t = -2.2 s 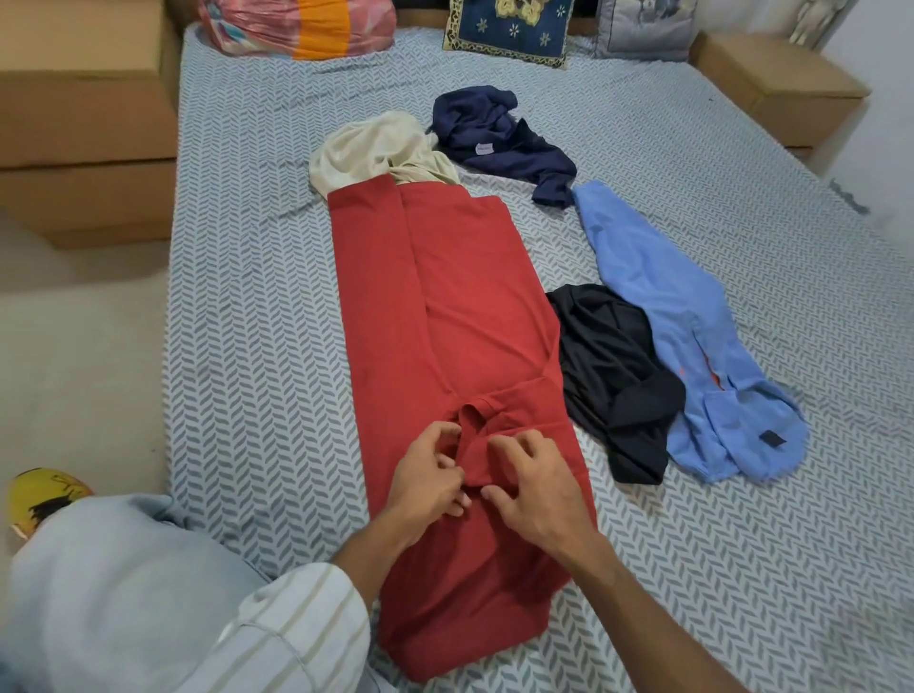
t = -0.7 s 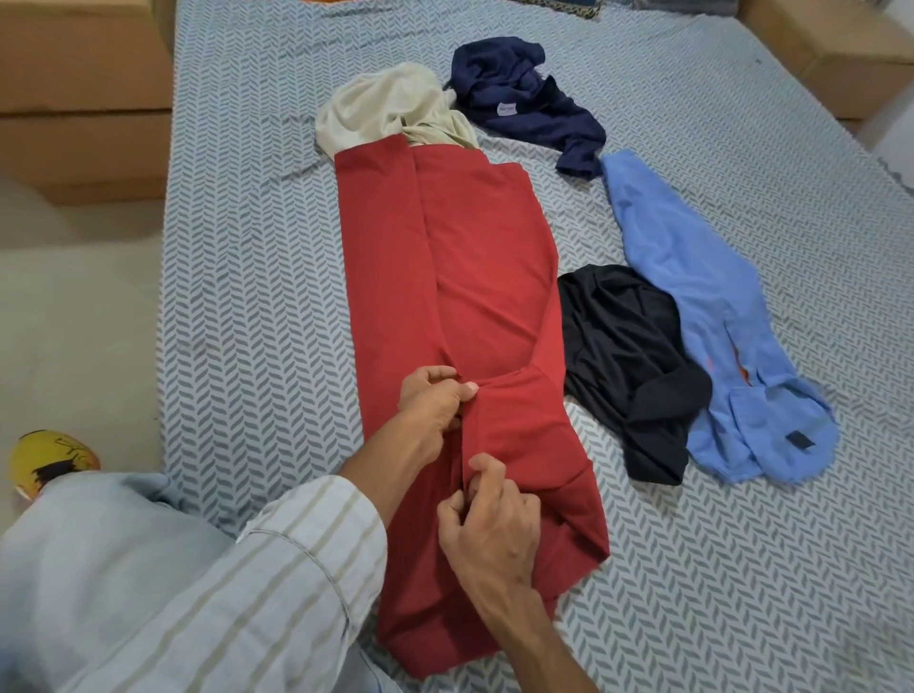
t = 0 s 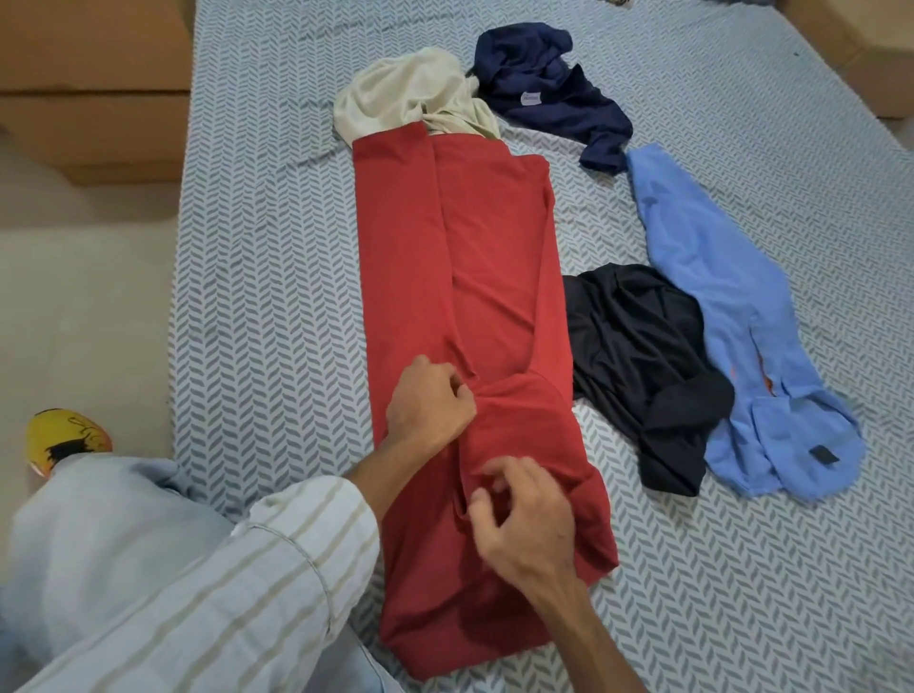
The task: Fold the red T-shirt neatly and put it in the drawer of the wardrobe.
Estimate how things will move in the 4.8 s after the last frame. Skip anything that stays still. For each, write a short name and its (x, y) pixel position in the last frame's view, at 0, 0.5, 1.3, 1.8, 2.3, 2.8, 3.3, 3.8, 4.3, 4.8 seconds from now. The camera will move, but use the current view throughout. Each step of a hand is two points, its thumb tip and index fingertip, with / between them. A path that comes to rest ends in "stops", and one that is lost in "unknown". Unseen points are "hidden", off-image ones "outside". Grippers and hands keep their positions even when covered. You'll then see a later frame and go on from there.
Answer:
red polo T-shirt: (478, 357) (465, 332) (461, 330) (442, 323) (445, 325) (450, 348) (451, 346) (450, 328) (450, 341) (455, 382)
left hand: (462, 388)/(464, 394) (541, 371)/(529, 379) (516, 376)/(511, 386) (495, 386)/(484, 382) (496, 379)/(482, 383) (481, 374)/(471, 395) (485, 374)/(465, 391) (482, 379)/(469, 397) (481, 381)/(468, 397) (506, 453)/(480, 448)
right hand: (478, 492)/(481, 473) (538, 290)/(548, 306) (527, 176)/(539, 167) (452, 132)/(451, 134) (459, 208)/(446, 182) (463, 310)/(458, 296) (477, 236)/(474, 227) (478, 149)/(486, 152) (474, 186)/(513, 177) (498, 491)/(495, 432)

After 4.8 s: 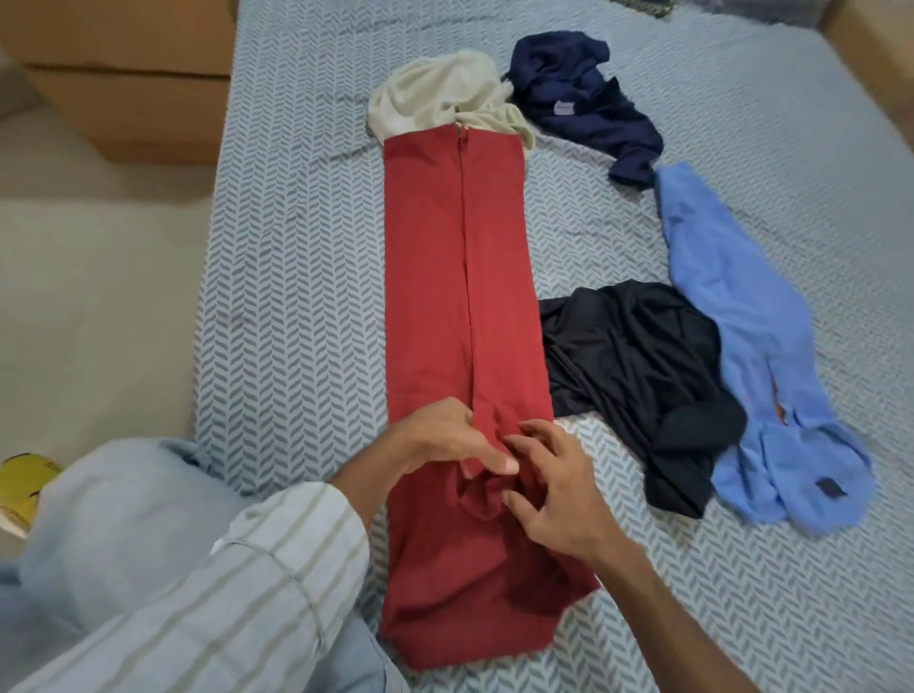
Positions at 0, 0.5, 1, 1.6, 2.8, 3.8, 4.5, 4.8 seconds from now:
red polo T-shirt: (471, 386) (472, 394) (472, 395) (473, 407) (471, 356) (463, 278) (467, 362) (470, 365)
left hand: (517, 461)/(491, 454) (457, 422)/(446, 423) (459, 482)/(407, 416) (454, 518)/(409, 432) (392, 234)/(382, 254) (400, 142)/(390, 135) (376, 340)/(386, 328) (384, 268)/(378, 270)
right hand: (505, 497)/(506, 438) (525, 543)/(530, 436) (593, 582)/(564, 497) (594, 567)/(577, 525) (507, 212)/(525, 212) (516, 150)/(517, 142) (549, 350)/(542, 332) (531, 263)/(534, 278)

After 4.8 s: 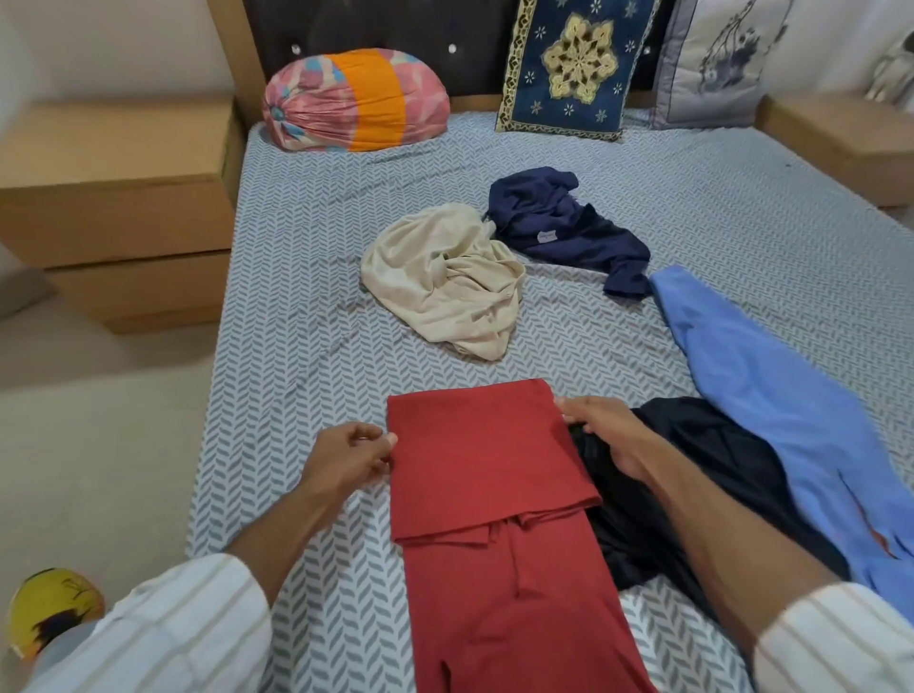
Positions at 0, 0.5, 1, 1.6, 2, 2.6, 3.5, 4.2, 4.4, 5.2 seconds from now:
red polo T-shirt: (503, 540) (504, 540) (505, 549) (508, 560) (513, 566) (529, 630) outside outside outside outside
left hand: (393, 441)/(386, 442) (403, 393)/(386, 407) (419, 471)/(387, 501) (408, 509)/(407, 548) (404, 415)/(383, 400) (419, 475)/(411, 424) outside outside outside (475, 635)/(448, 580)
right hand: (550, 408)/(554, 420) (533, 379)/(548, 384) (533, 396)/(545, 410) (544, 418)/(564, 431) (529, 395)/(528, 386) (584, 428)/(579, 413) outside (594, 612)/(599, 633) (607, 620)/(604, 605) (553, 619)/(537, 574)

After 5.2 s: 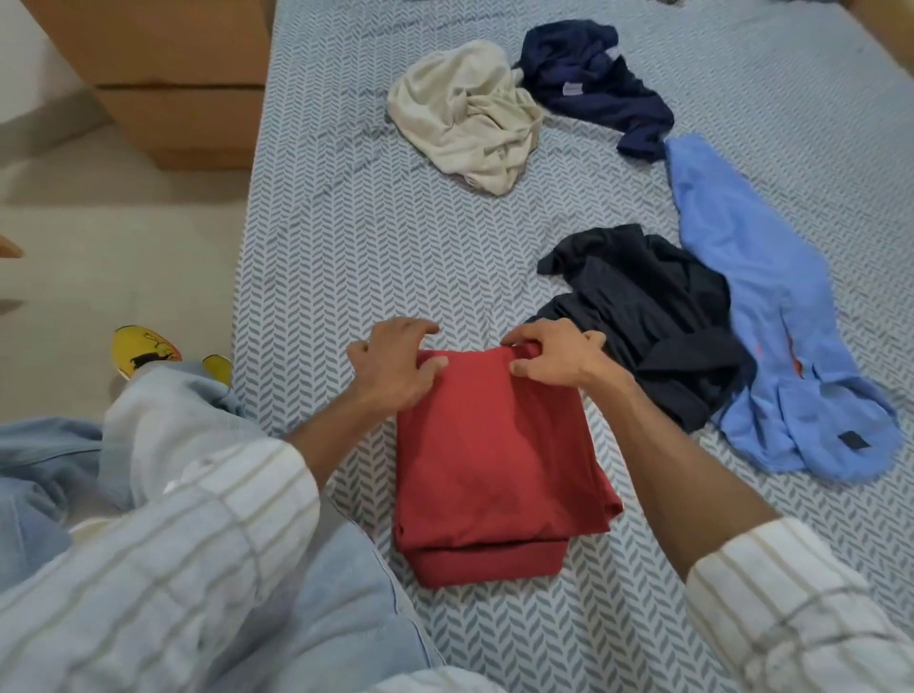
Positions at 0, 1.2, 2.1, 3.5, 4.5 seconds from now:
red polo T-shirt: (496, 460) (492, 467) (341, 363) (350, 393) (359, 389)
left hand: (447, 361)/(433, 332) (447, 437)/(443, 407) (261, 421)/(296, 399) (282, 436)/(255, 437) (278, 370)/(274, 357)
right hand: (508, 363)/(503, 341) (524, 435)/(532, 410) (415, 410)/(396, 382) (441, 384)/(458, 387) (355, 276)/(356, 280)

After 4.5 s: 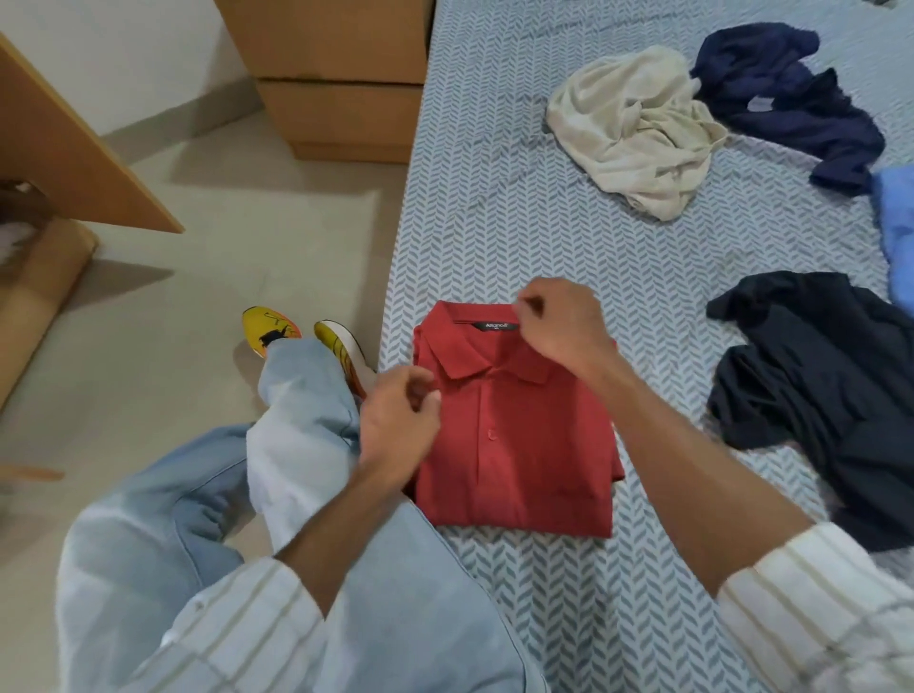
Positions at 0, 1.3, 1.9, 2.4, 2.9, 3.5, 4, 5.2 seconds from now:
red polo T-shirt: (517, 426) (502, 427) (509, 421) (514, 423) (510, 416) (513, 423) (513, 420) (35, 281)
left hand: (437, 392)/(434, 378) (444, 479)/(429, 453) (439, 385)/(435, 359) (565, 327)/(545, 330) (569, 322)/(547, 315) (461, 380)/(430, 379) (449, 377)/(448, 345) outside
right hand: (522, 302)/(520, 306) (421, 328)/(424, 316) (577, 319)/(573, 318) (522, 423)/(529, 423) (524, 421)/(528, 421) (552, 388)/(570, 390) (576, 361)/(566, 350) (95, 168)/(99, 132)

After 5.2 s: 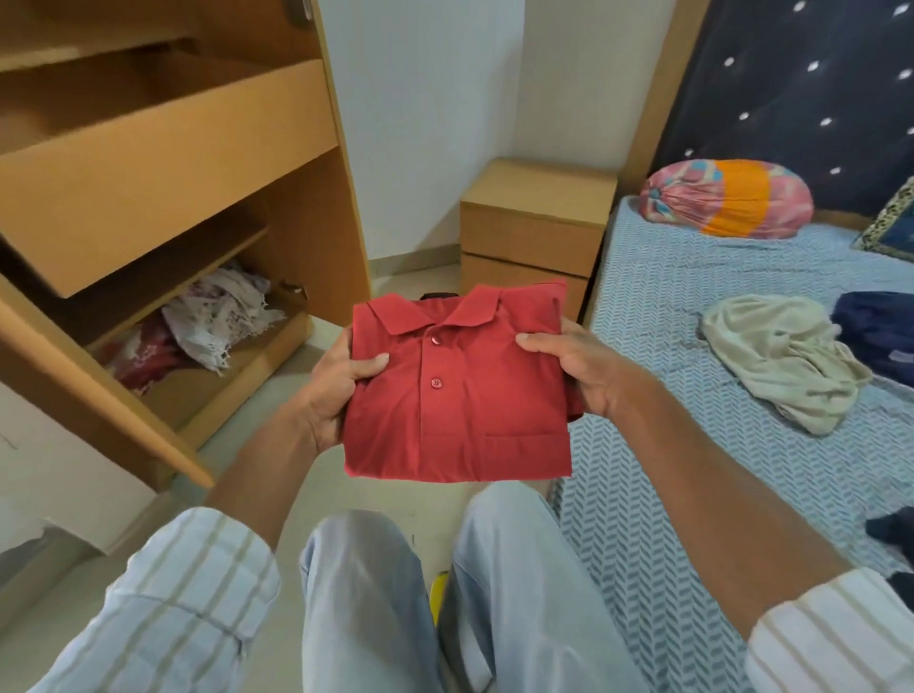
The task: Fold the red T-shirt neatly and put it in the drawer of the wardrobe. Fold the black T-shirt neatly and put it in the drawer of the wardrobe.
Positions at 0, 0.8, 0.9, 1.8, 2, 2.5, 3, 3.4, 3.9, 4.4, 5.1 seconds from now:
red polo T-shirt: (460, 389) (294, 129) (255, 66) (76, 73) (71, 112) (86, 178) (92, 192) (96, 190) (96, 190) (96, 190) hidden
left hand: (392, 364)/(385, 323) (196, 81)/(191, 80) (141, 24)/outside outside outside (20, 165)/outside (33, 179)/(37, 196) (48, 136)/(57, 156) (135, 47)/(149, 65) (432, 193)/(447, 197) (610, 527)/(642, 498)
right hand: (512, 342)/(510, 322) (344, 49)/(341, 71) outside/(305, 4) (89, 8)/(55, 2) (92, 60)/(58, 57) (154, 157)/(124, 140) (176, 169)/(143, 152) (162, 113)/(167, 130) (284, 65)/(281, 74) (634, 272)/(646, 287) (706, 632)/(786, 627)

